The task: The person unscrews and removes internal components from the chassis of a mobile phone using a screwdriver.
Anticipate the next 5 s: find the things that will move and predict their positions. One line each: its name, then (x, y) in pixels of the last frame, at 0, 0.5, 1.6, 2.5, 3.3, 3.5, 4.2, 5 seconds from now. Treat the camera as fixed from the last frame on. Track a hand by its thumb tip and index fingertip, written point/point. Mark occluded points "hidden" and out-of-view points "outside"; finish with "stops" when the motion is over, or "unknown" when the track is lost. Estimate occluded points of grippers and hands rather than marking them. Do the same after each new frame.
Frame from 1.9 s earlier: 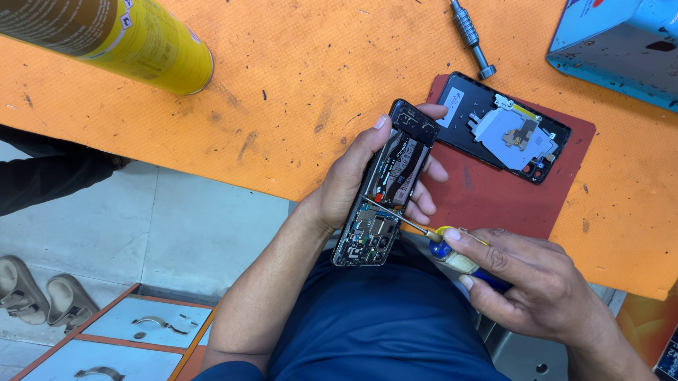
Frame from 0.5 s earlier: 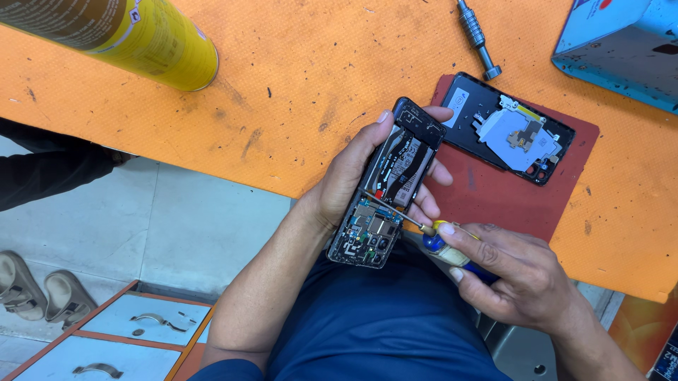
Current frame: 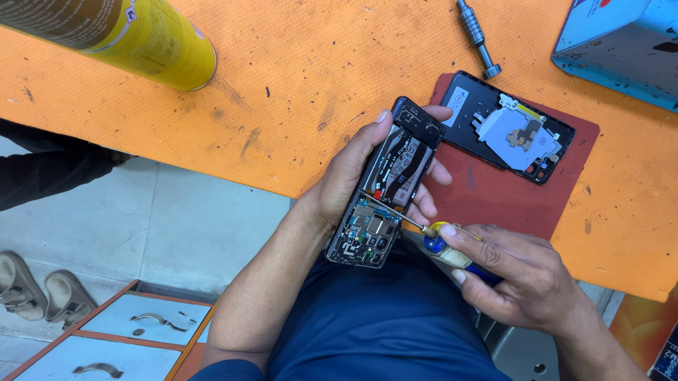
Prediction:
blue and yellow electric screwdriver tool: (447, 252) (443, 257) (440, 249) (440, 251) (438, 255) (438, 253) (434, 257) (433, 255)
right hand: (464, 274)/(449, 231) (462, 276)/(445, 234) (456, 269)/(439, 225) (457, 270)/(441, 228) (454, 273)/(438, 231) stops

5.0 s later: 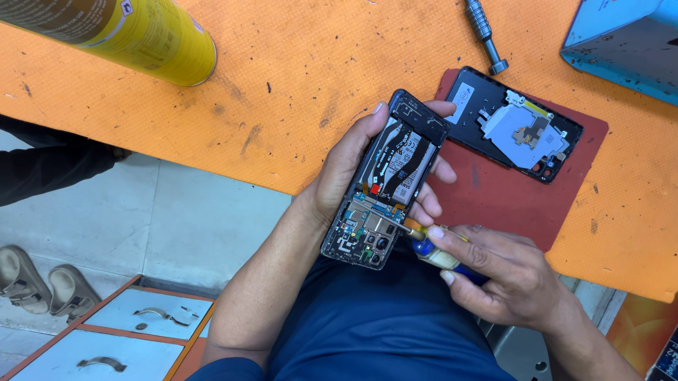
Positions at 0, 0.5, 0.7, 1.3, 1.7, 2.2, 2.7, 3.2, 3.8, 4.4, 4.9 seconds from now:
blue and yellow electric screwdriver tool: (434, 254) (444, 257) (444, 260) (443, 264) (441, 266) (440, 265) (440, 261) (436, 259) (436, 259) (435, 258) (430, 262)
right hand: (452, 272)/(435, 232) (462, 278)/(444, 235) (463, 280)/(445, 238) (464, 283)/(443, 242) (466, 286)/(443, 244) (462, 286)/(442, 245) (457, 279)/(441, 240) (453, 278)/(438, 239) (451, 278)/(436, 238) (449, 277)/(436, 237) (445, 279)/(428, 239)

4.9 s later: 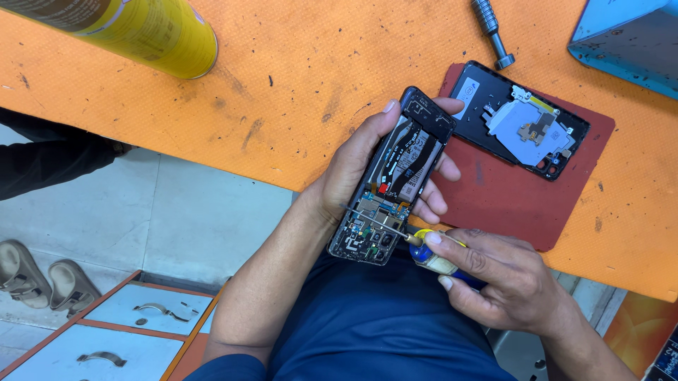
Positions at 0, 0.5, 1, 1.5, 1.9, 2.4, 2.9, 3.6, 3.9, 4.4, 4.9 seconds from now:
blue and yellow electric screwdriver tool: (433, 260) (432, 267) (432, 272) (431, 274) (432, 277) (433, 277) (434, 277) (436, 279) stops
right hand: (448, 278)/(432, 237) (451, 286)/(430, 247) (451, 292)/(428, 251) (452, 293)/(428, 254) (452, 295)/(429, 254) (452, 295)/(431, 255) (455, 296)/(432, 256) stops

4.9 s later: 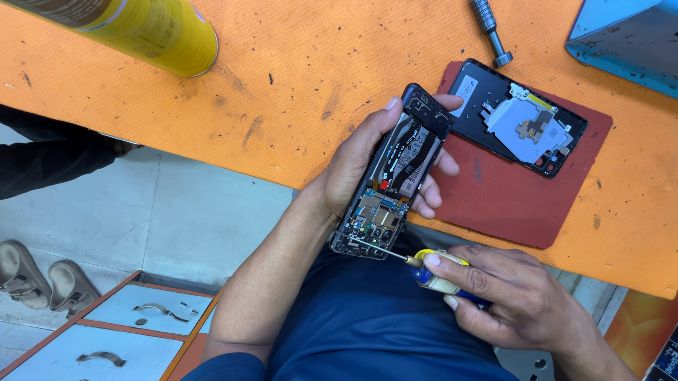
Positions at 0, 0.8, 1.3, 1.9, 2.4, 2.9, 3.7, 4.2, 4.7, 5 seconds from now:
opened black phone chassis: (392, 171) (393, 173) (388, 167) (391, 169) (390, 169) (359, 137) (389, 115) stops
blue and yellow electric screwdriver tool: (436, 280) (438, 280) (436, 281) (439, 279) (439, 285) (490, 266) (480, 330) (472, 327) (582, 271) (518, 261)
left hand: (390, 97)/(456, 99) (389, 97)/(455, 98) (378, 94)/(444, 88) (384, 95)/(448, 91) (383, 96)/(447, 90) (322, 88)/(350, 49) (389, 318)/(377, 308) (376, 305)/(363, 306) (275, 252)/(267, 247) (411, 130)/(363, 55)
right hand: (456, 298)/(434, 259) (457, 299)/(435, 261) (459, 301)/(437, 261) (458, 297)/(437, 258) (459, 306)/(435, 266) (492, 291)/(496, 246) (507, 359)/(465, 318) (497, 346)/(456, 317) (587, 299)/(602, 248) (516, 287)/(535, 237)

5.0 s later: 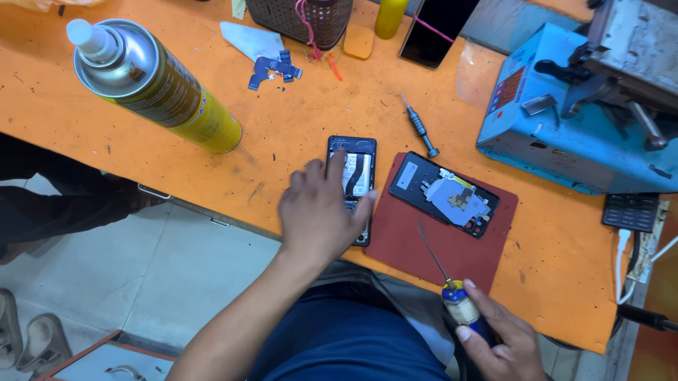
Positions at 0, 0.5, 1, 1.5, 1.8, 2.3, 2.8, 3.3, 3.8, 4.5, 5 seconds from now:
opened black phone chassis: (352, 186) (355, 187) (360, 181) (378, 170) (377, 167) stops
blue and yellow electric screwdriver tool: (461, 307) (456, 308) (445, 307) (425, 302) (419, 285) (414, 286) (415, 291) (413, 294) (412, 296) (412, 300) (413, 284)
left hand: (366, 202)/(335, 157) (369, 171)/(338, 143) (319, 129)/(387, 140) (375, 123)/(389, 100) (376, 118)/(389, 96) (372, 116)/(386, 95) (371, 118)/(386, 98) (370, 118)/(386, 99) (371, 119)/(385, 99) (370, 119)/(386, 102) (363, 117)/(379, 93)
right hand: (462, 331)/(470, 286) (460, 330)/(468, 291) (448, 332)/(455, 285) (428, 328)/(436, 281) (420, 310)/(426, 264) (421, 312)/(419, 261) (423, 319)/(418, 266) (421, 323)/(416, 273) (422, 325)/(416, 274) (423, 329)/(416, 278) (416, 310)/(420, 262)

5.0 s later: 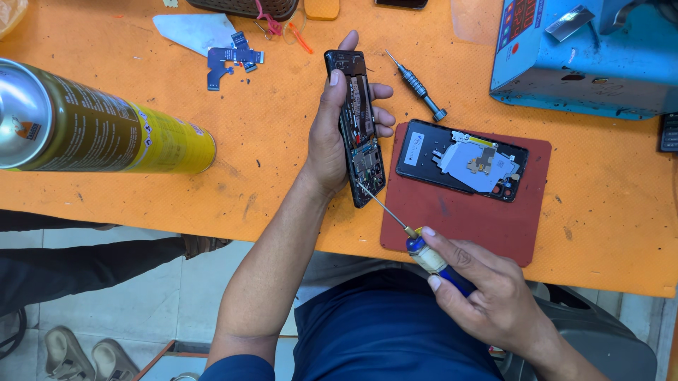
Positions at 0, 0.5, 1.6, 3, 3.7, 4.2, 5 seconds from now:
opened black phone chassis: (357, 128) (356, 128) (361, 131) (377, 156) stops
blue and yellow electric screwdriver tool: (425, 255) (423, 254) (423, 274) (408, 251) stops
left hand: (329, 75)/(347, 37) (329, 76)/(346, 37) (335, 75)/(367, 48) (377, 95)/(418, 92) stops
right hand: (433, 282)/(429, 231) (429, 281)/(425, 230) (435, 299)/(422, 252) (419, 272)/(403, 230) (420, 273)/(403, 232) stops

